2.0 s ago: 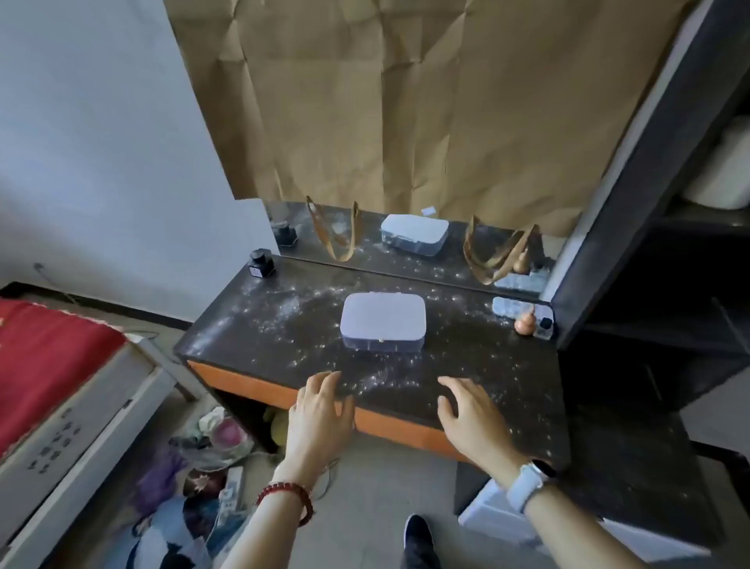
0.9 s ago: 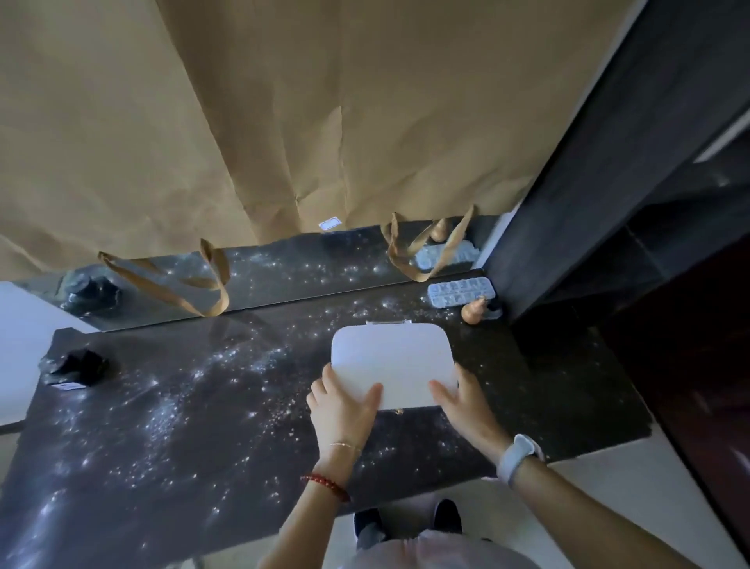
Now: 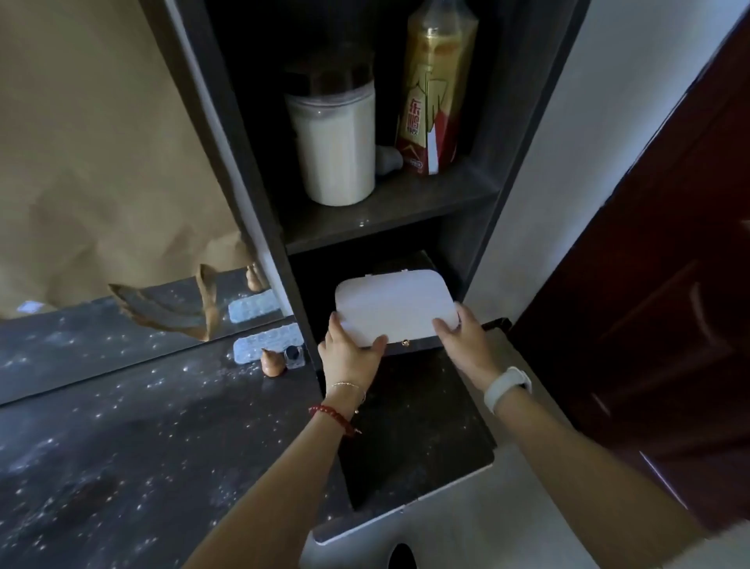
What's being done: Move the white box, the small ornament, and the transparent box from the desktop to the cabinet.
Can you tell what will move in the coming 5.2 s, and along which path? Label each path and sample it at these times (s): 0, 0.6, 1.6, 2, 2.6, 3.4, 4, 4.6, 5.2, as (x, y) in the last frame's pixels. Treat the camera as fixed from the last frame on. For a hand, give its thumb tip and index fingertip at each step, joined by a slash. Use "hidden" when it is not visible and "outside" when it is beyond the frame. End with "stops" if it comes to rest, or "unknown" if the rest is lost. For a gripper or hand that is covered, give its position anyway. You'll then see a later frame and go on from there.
white-lidded storage box: (396, 307) (398, 274) stops
small orange gourd ornament: (272, 364) (272, 364) (270, 365) (273, 389) (393, 281) (399, 268) stops
small clear bottle with black cap: (294, 357) (294, 357) (284, 380) (322, 392) (425, 274) (428, 267) stops
transparent compartment box: (266, 344) (266, 344) (266, 344) (266, 344) (266, 344) (266, 344) (268, 342) (255, 371) (338, 329)
left hand: (382, 336)/(335, 310) (385, 323)/(352, 285) (270, 368)/(269, 349) (282, 393)/(274, 380) (397, 280)/(386, 272) (330, 399)/(320, 378) (236, 433)/(211, 400) (236, 425)/(211, 394) (311, 348)/(287, 296)
right hand: (434, 318)/(440, 309) (420, 331)/(421, 282) (281, 379)/(284, 365) (307, 398)/(317, 382) (419, 282)/(423, 261) (365, 387)/(361, 368) (274, 365)/(271, 326) (262, 390)/(264, 360) (336, 358)/(350, 342)

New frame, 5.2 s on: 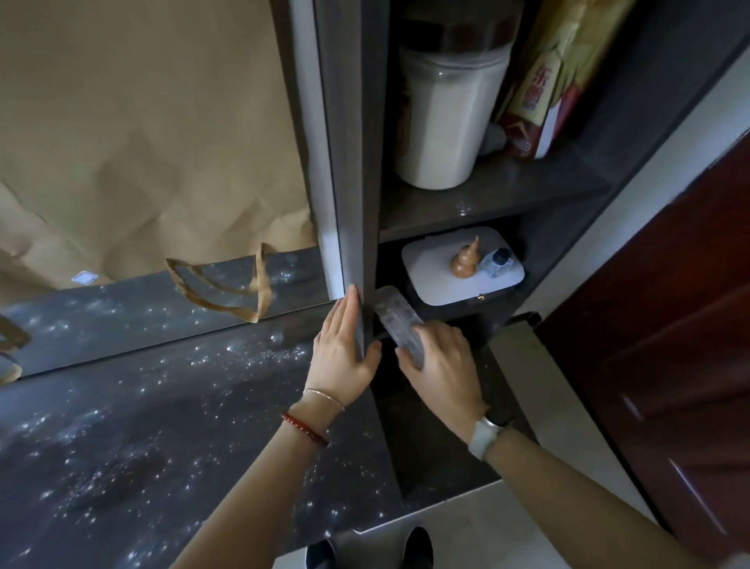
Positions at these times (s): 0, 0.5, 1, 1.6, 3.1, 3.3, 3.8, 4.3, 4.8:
transparent compartment box: (401, 321) (386, 305) stops
black ink bottle: outside outside outside outside (37, 493) (216, 480) (529, 408) (448, 285) (393, 287)
left hand: (379, 342)/(354, 284) (372, 356)/(352, 289) (321, 386)/(303, 344) outside outside (148, 474)/(136, 432) (445, 363)/(429, 318) (412, 346)/(398, 343) (364, 307)/(350, 292)
right hand: (400, 353)/(415, 337) (397, 376)/(394, 330) (378, 408)/(373, 387) outside outside/(36, 453) (190, 510)/(220, 443) (510, 434)/(530, 381) (437, 299)/(448, 255) (393, 300)/(388, 263)

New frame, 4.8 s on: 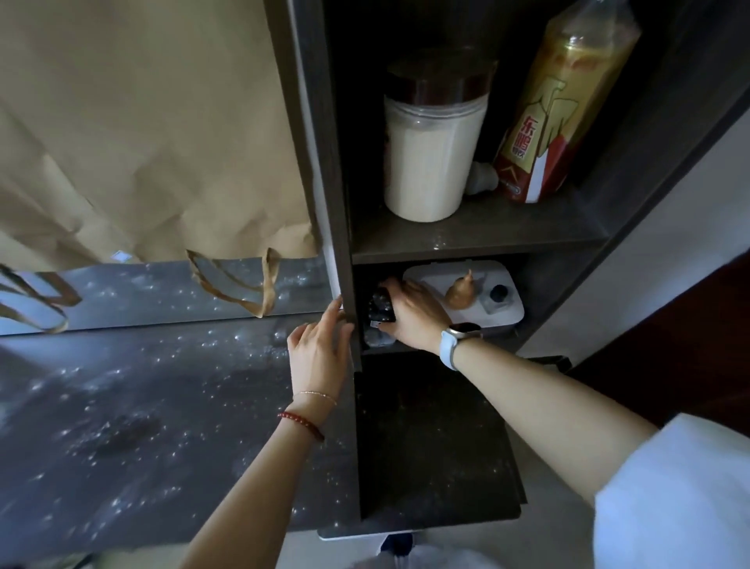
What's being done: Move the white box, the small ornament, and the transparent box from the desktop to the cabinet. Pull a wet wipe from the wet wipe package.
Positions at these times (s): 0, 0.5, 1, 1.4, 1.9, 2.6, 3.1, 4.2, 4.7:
left hand: (345, 322)/(338, 306) (344, 321)/(340, 305) (355, 359)/(337, 325) (495, 486)/(489, 446) outside unknown
right hand: (380, 320)/(382, 284) (393, 349)/(380, 307) (392, 350)/(383, 310) (564, 558)/(557, 534) outside unknown

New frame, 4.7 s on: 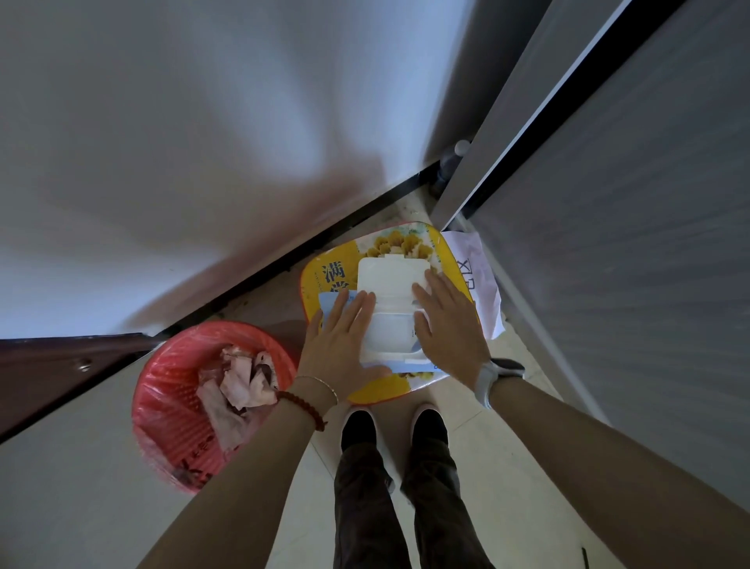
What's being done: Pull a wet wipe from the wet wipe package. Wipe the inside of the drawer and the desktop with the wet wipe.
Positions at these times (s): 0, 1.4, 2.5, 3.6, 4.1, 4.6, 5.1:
left hand: (389, 363)/(369, 289) (358, 323)/(355, 331) (345, 320)/(343, 331) unknown
right hand: (418, 306)/(418, 292) (412, 345)/(404, 337) (426, 288)/(416, 296) unknown

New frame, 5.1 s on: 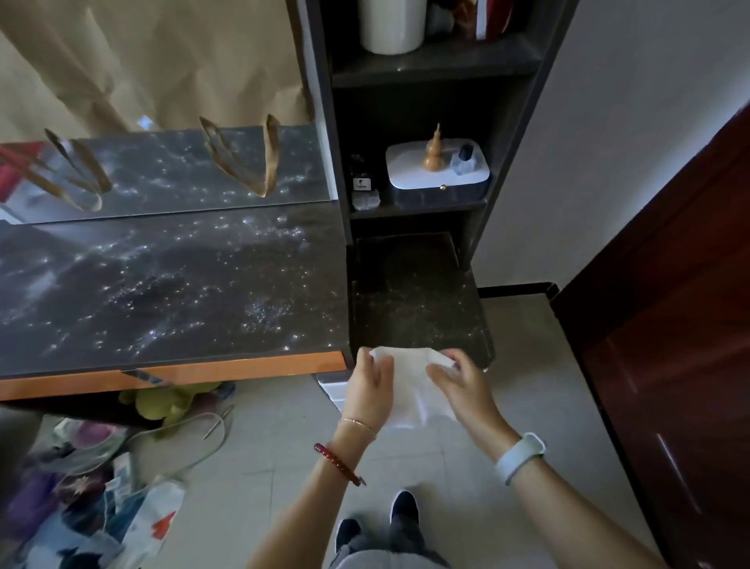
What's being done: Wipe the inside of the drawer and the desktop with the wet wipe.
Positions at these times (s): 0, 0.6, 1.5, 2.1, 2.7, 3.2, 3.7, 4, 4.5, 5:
white wet wipe: (411, 384) (476, 311) (440, 319) (421, 280) (381, 288) (376, 332) (457, 346) (409, 359) (374, 378) (330, 382)
left hand: (387, 354)/(385, 365) (416, 344)/(411, 330) (397, 353)/(383, 349) (379, 383)/(361, 375) (363, 380)/(336, 373) (356, 383)/(336, 374) (356, 383)/(337, 371) (339, 403)/(324, 379) (309, 414)/(292, 390) (302, 425)/(291, 405)
right hand: (428, 366)/(428, 359) (483, 319)/(480, 329) (437, 338)/(419, 323) (409, 290)/(400, 275) (370, 298)/(360, 283) (369, 349)/(357, 331) (445, 361)/(438, 344) (394, 375)/(390, 355) (366, 387)/(363, 367) (342, 390)/(333, 375)

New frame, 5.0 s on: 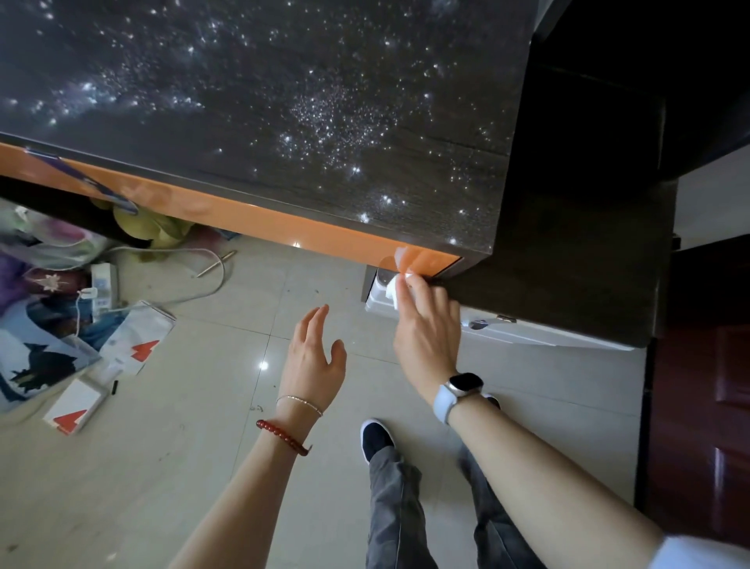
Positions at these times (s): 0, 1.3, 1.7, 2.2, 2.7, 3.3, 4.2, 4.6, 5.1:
white wet wipe: (396, 290) (371, 272) (525, 324) (656, 258) (678, 207) (652, 163) (589, 91) (649, 101) (657, 100)
left hand: (335, 338)/(325, 301) (334, 324)/(321, 291) (442, 343)/(435, 319) (544, 292)/(515, 264) (552, 276)/(515, 267) (543, 212)/(504, 190) (533, 206)/(507, 179) (540, 205)/(504, 180) (551, 208)/(502, 188)
right hand: (412, 309)/(401, 281) (393, 306)/(372, 278) (572, 353)/(528, 321) (674, 298)/(656, 255) (643, 216)/(654, 185) (596, 189)/(623, 157) (571, 102)/(564, 93) (610, 128)/(640, 96) (609, 122)/(650, 97)

